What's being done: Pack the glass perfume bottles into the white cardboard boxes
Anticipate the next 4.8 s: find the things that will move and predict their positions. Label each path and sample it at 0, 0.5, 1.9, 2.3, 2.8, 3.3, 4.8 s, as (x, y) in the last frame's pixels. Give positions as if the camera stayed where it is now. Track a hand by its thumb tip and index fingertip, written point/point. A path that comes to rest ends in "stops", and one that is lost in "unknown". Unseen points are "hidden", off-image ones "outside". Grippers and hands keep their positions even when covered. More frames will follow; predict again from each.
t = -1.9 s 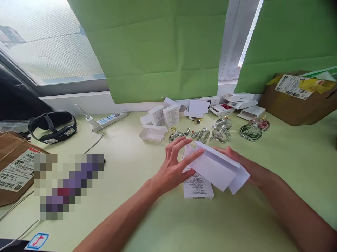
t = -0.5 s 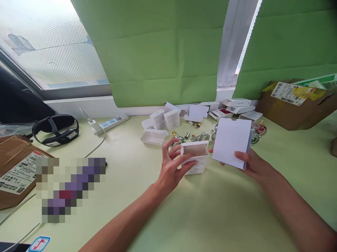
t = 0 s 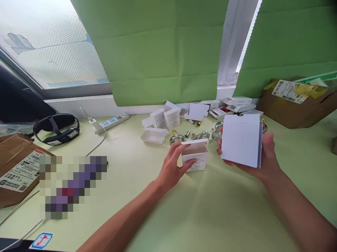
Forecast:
folded white cardboard liner: (241, 141) (235, 149) hidden (189, 132) (190, 134) (191, 137) hidden
right hand: (267, 131)/(224, 129) (256, 137)/(218, 137) unknown

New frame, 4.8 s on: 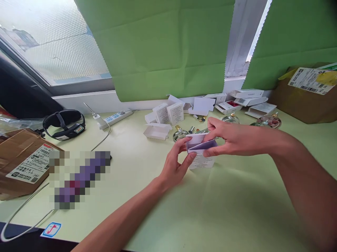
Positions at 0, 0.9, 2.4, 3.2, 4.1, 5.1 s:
white printed cardboard box: (202, 156) (202, 155) (201, 153) (187, 154) (148, 144) (141, 140)
folded white cardboard liner: hidden (200, 147) (201, 145) (187, 148) (144, 134) (137, 132)
round clear glass perfume bottle: hidden hidden hidden (227, 133) hidden (221, 145)
left hand: (194, 155)/(191, 140) (194, 155)/(192, 140) (193, 158)/(192, 147) (181, 153)/(177, 141) (138, 139)/(133, 131) (135, 137)/(120, 131)

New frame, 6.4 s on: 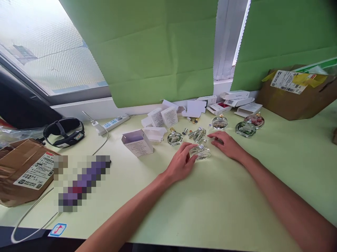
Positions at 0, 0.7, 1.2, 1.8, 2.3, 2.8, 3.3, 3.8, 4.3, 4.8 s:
round clear glass perfume bottle: (201, 153) (200, 154) (196, 155) stops
small silver collar ring: hidden (207, 142) (203, 145) (199, 148) (210, 141) (209, 144) stops
left hand: (197, 156)/(199, 147) (195, 157)/(198, 148) (192, 160)/(195, 150) stops
right hand: (211, 141)/(207, 138) (206, 142)/(206, 143) (204, 148)/(201, 145) (200, 149)/(197, 150) (212, 139)/(208, 138) (209, 147)/(209, 140) (208, 149)/(207, 140) (205, 148)/(205, 136) (209, 143)/(205, 137) (208, 145)/(208, 140)

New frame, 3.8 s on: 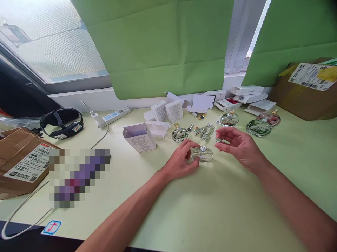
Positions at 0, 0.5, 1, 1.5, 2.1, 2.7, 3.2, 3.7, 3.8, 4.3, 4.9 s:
small silver collar ring: (219, 141) (219, 140) (219, 141) (207, 148) (202, 145) (203, 145) (203, 146) (203, 145) (203, 145) (202, 143) (197, 146)
left hand: (198, 159)/(201, 149) (198, 159)/(201, 149) (199, 160)/(201, 149) (202, 161)/(202, 150) (200, 156)/(200, 146) (198, 155)/(205, 139) (198, 154)/(205, 139) (198, 153)/(204, 140) (197, 153)/(204, 140) (172, 140)/(170, 130) (199, 152)/(200, 142)
right hand: (216, 147)/(216, 133) (221, 141)/(216, 135) (220, 144)/(219, 137) (206, 153)/(206, 146) (206, 155)/(201, 142) (208, 153)/(201, 141) (209, 152)/(202, 141) (210, 151)/(202, 140) (209, 151)/(202, 140) (207, 154)/(208, 133) (199, 164)/(198, 139)

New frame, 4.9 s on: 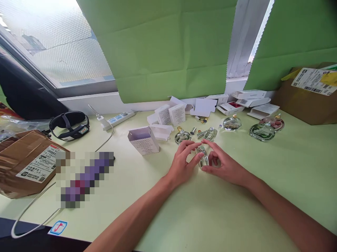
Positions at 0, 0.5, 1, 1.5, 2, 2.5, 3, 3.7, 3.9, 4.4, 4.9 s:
silver perfume cap: (200, 135) (200, 135) (200, 135) (200, 135) (201, 134) (202, 133) (203, 132) (198, 143) (204, 145) stops
left hand: (202, 156)/(204, 145) (200, 154)/(204, 148) (200, 152)/(198, 149) (175, 141)/(173, 134) (200, 135)/(201, 131) (198, 133)/(199, 131) (203, 135)/(201, 135) (193, 148)/(196, 149) (206, 146)/(205, 146) (208, 133)/(208, 135) (201, 140)/(207, 147)
right hand: (202, 168)/(202, 143) (198, 171)/(196, 150) (199, 170)/(196, 146) (203, 167)/(200, 146) (206, 161)/(200, 148) (206, 161)/(199, 148) (205, 160)/(199, 148) (206, 160)/(200, 148) (206, 160)/(200, 149) (205, 166)/(206, 138) (205, 166)/(200, 146)

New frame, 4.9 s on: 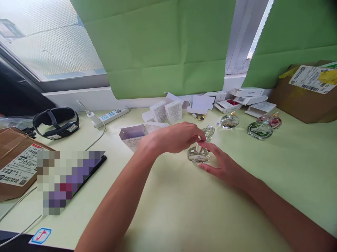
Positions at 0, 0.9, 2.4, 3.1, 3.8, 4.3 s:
white printed cardboard box: (133, 137) (133, 137) (159, 141) (205, 146) (204, 151) (202, 148)
folded white cardboard liner: (133, 132) (133, 132) (157, 130) (204, 137) (203, 139) (202, 139)
round clear glass perfume bottle: (199, 155) (198, 155) (206, 154) (216, 117) (209, 123) (202, 132)
silver perfume cap: (200, 146) (200, 144) (208, 140) (225, 97) (215, 105) (208, 118)
left hand: (199, 139)/(204, 146) (197, 139)/(203, 146) (156, 146)/(155, 140) (202, 152)/(194, 133) (199, 151)/(191, 132) (198, 151)/(188, 130)
right hand: (202, 166)/(197, 145) (204, 160)/(195, 146) (211, 154)/(207, 129) (226, 114)/(214, 91) (216, 122)/(203, 102) (208, 131)/(196, 118)

